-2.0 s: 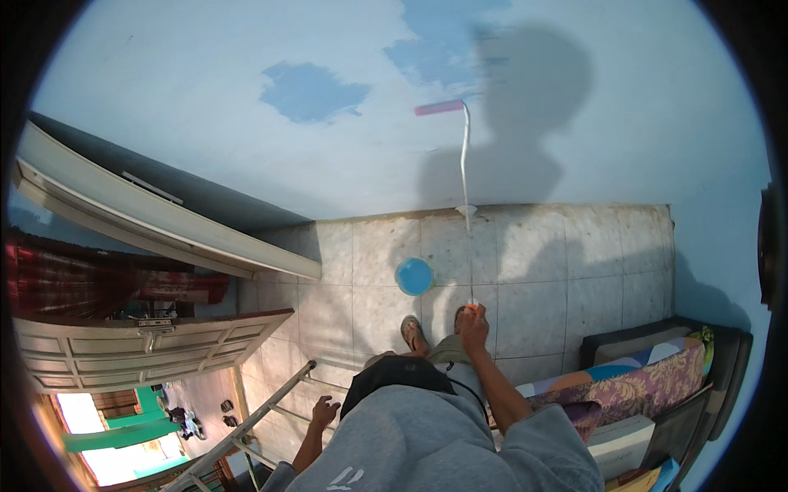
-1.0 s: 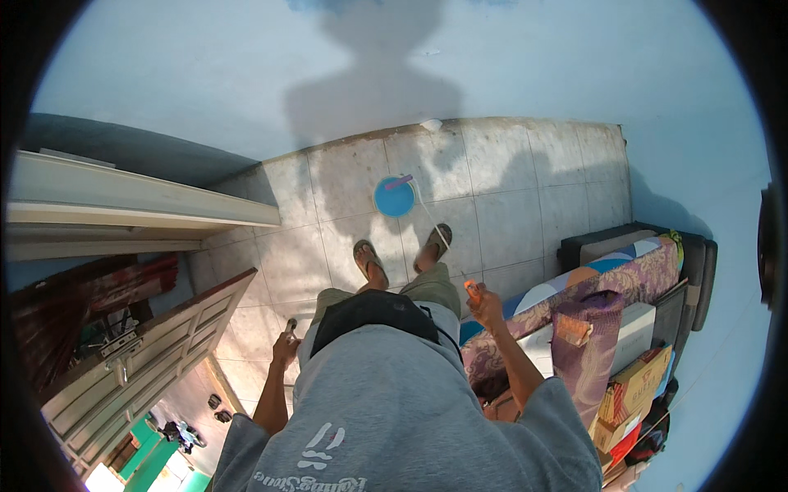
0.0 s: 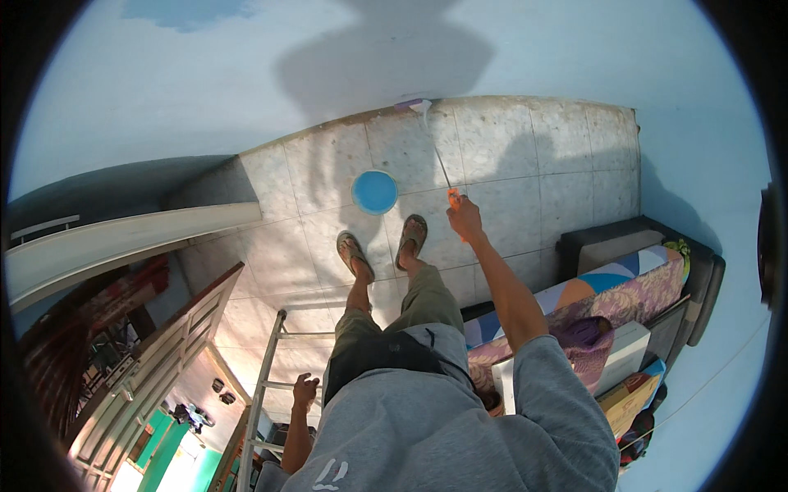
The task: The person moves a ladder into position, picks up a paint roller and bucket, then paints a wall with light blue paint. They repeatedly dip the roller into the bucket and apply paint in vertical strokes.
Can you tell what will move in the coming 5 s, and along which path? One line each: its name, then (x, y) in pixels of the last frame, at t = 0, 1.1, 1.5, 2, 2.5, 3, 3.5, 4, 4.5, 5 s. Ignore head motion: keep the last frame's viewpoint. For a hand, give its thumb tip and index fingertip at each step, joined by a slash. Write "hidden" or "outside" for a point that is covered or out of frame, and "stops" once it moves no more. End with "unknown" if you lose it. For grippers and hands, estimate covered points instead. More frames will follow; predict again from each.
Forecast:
long-handled paint roller with purple sleeve and orange grip: (438, 156) (458, 150) (458, 149) (414, 169) (431, 196) (424, 190) (436, 178) (404, 186) (387, 190) (374, 187)
small round bucket of blue paint: (376, 192) (376, 192) (376, 192) (376, 192) (376, 192) (375, 191) (362, 178) (342, 172) stops
left hand: (316, 379)/(310, 374) (311, 353)/(305, 347) (289, 318)/(280, 308) (273, 225)/(267, 215) (360, 207)/(345, 199) (360, 192)/(356, 188) (349, 189)/(349, 181) (328, 177)/(329, 176) (322, 172)/(320, 168) (321, 176)/(320, 168)
right hand: (449, 210)/(458, 202) (482, 232)/(492, 213) (485, 262)/(497, 241) (429, 232)/(435, 232) (438, 244)/(442, 244) (428, 245)/(431, 245) (459, 239)/(466, 242) (461, 236)/(471, 234) (440, 217)/(445, 211) (412, 201)/(416, 193)

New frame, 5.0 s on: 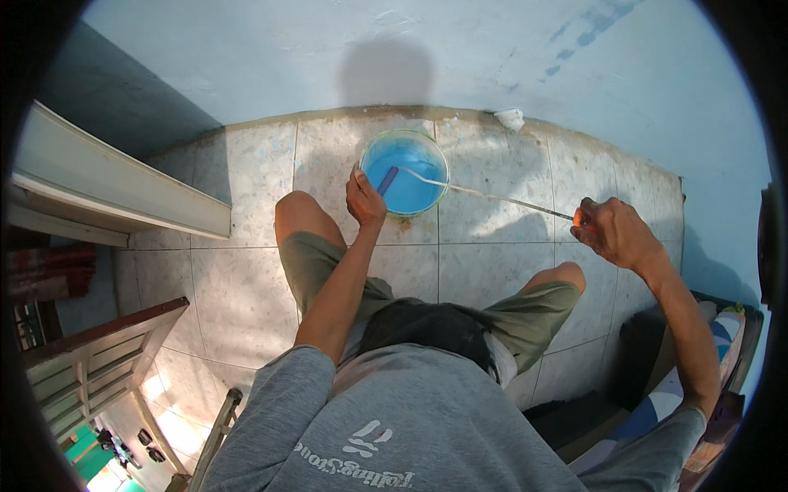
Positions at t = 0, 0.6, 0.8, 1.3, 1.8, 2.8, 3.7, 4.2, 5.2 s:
long-handled paint roller with purple sleeve and orange grip: (495, 197) (495, 209) (494, 235) (499, 231) (496, 230) (540, 100) (563, 25) (561, 64) (589, 25)
right hand: (583, 233)/(590, 220) (585, 283)/(595, 270) (573, 305)/(584, 288) (577, 297)/(585, 285) (580, 296)/(588, 284) (570, 262)/(582, 258) (527, 176)/(546, 163) (527, 217)/(540, 200) (549, 172)/(563, 156)

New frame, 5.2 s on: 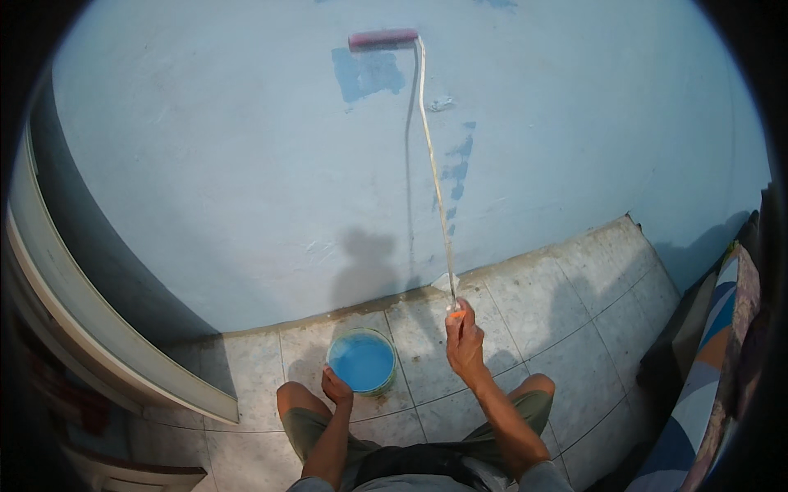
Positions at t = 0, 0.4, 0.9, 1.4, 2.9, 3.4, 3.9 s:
long-handled paint roller with purple sleeve and orange grip: (438, 191) (433, 184) (422, 169) (436, 238) (457, 194) (450, 173) (446, 185)
right hand: (451, 324)/(461, 305) (450, 320)/(461, 299) (439, 307)/(453, 286) (450, 364)/(460, 348) (479, 328)/(488, 310) (476, 312)/(487, 292) (470, 320)/(483, 300)

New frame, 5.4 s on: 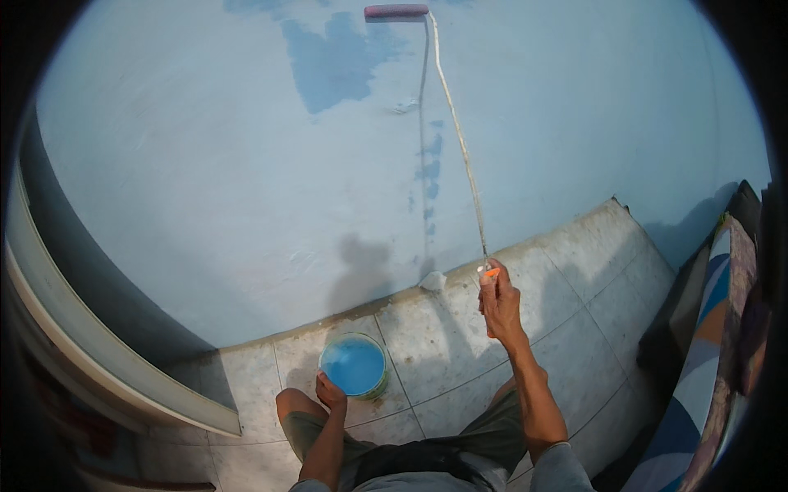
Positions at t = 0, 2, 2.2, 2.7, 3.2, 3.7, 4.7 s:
long-handled paint roller with purple sleeve and orange grip: (465, 157) (466, 177) (457, 253) (420, 308) (410, 293) (406, 292) (432, 312)
right hand: (485, 280)/(486, 269) (482, 288)/(480, 293) (467, 360)/(470, 361) (445, 396)/(452, 394) (426, 383)/(433, 379) (425, 384)/(432, 376) (449, 398)/(456, 394)

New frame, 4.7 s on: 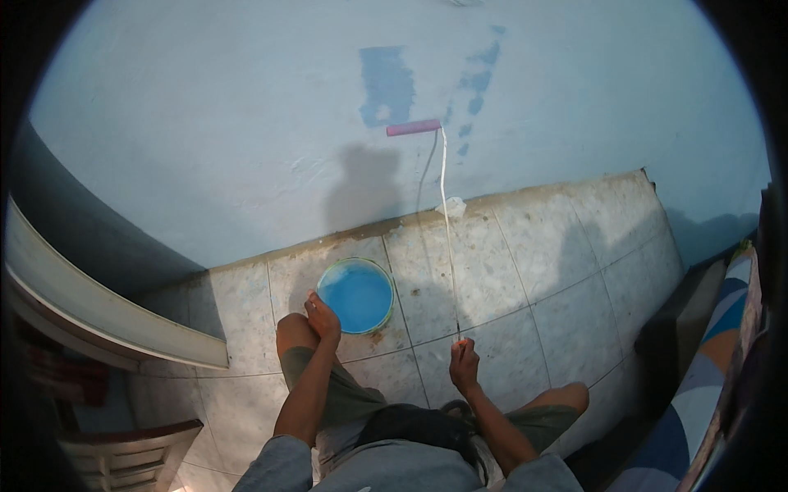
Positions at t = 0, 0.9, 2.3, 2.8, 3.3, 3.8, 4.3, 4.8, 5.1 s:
long-handled paint roller with purple sleeve and orange grip: (449, 244) (446, 236) (469, 203) (470, 190) (461, 188) (459, 180) (450, 230) (476, 221) (480, 204)
right hand: (455, 345)/(462, 341) (456, 333)/(465, 324) (470, 315)/(480, 305) (472, 306)/(479, 297) (463, 307)/(471, 296) (463, 302)/(473, 293) (459, 326)/(471, 323) (476, 320)/(486, 321) (480, 306)/(489, 308)

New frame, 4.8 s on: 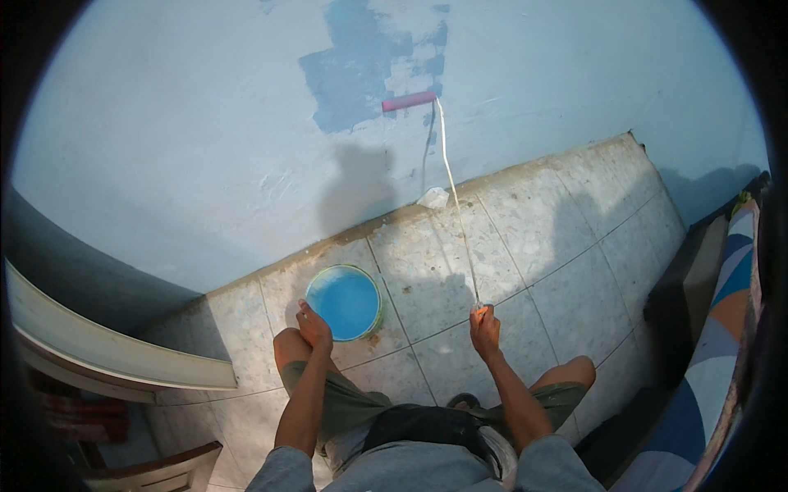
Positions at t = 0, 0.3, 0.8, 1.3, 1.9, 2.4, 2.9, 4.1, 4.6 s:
long-handled paint roller with purple sleeve and orange grip: (458, 209) (459, 191) (462, 199) (452, 204) (451, 249) (444, 239) (445, 247) (396, 236) (414, 248)
left hand: (302, 300)/(306, 309) (301, 301)/(305, 309) (300, 300)/(304, 309) (301, 300)/(304, 310) (301, 300)/(305, 309) (301, 300)/(305, 310) (302, 300)/(307, 309) (301, 305)/(295, 310) outside
right hand: (471, 311)/(481, 310) (473, 296)/(483, 296) (481, 297)/(491, 298) (468, 302)/(478, 302) (470, 332)/(480, 330) (463, 324)/(473, 323) (466, 331)/(477, 328) (420, 333)/(432, 328) (432, 344)/(443, 340)

